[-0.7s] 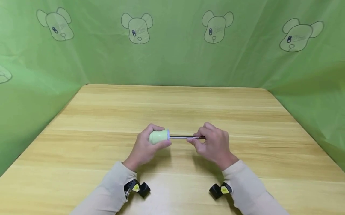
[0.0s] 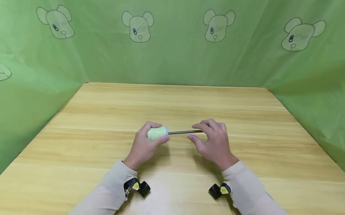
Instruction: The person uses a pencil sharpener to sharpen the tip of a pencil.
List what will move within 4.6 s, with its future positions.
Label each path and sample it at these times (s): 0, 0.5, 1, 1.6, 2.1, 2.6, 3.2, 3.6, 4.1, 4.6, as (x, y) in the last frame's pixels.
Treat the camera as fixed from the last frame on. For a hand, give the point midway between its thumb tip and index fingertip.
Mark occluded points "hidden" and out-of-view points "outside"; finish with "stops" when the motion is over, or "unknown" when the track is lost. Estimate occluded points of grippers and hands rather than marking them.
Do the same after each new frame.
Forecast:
black striped pencil: (186, 132) (187, 133) (187, 136) (189, 138) (189, 140) (187, 133) (187, 136) (189, 141) (185, 132) (186, 136)
right hand: (198, 131) (200, 135) (200, 135) (202, 139) (203, 141) (200, 134) (200, 136) (200, 142) (199, 133) (200, 137)

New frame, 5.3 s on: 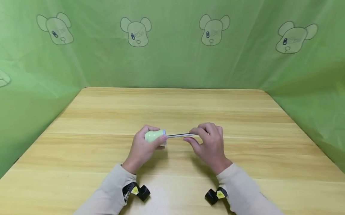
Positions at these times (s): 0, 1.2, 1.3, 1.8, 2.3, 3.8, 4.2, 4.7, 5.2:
green pencil sharpener with blue lid: (155, 136) (156, 136) (157, 136) (158, 137) (158, 139) (163, 143) (157, 137) (155, 136) (157, 138)
black striped pencil: (184, 135) (185, 135) (185, 135) (186, 138) (186, 141) (189, 146) (185, 137) (183, 137) (185, 140)
left hand: (172, 134) (173, 134) (173, 134) (175, 137) (175, 138) (178, 142) (174, 135) (172, 134) (174, 139)
right hand: (196, 136) (195, 135) (195, 135) (198, 137) (196, 143) (197, 145) (194, 134) (196, 137) (197, 144)

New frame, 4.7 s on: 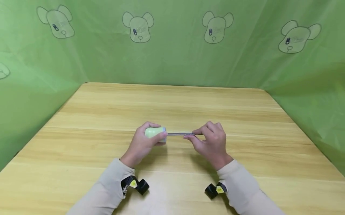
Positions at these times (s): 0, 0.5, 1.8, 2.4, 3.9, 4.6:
right hand: (198, 135) (197, 142) (195, 142) (195, 135) (197, 136) (195, 133)

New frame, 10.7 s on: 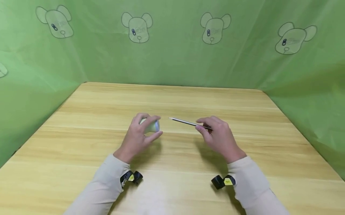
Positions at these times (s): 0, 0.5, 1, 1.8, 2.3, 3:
green pencil sharpener with blue lid: (151, 126) (153, 129) (151, 130) (153, 132) stops
black striped pencil: (192, 124) (201, 120) (210, 128) (207, 139) stops
left hand: (169, 125) (168, 130) (162, 127) (163, 129) stops
right hand: (205, 125) (212, 124) (216, 127) (213, 136) stops

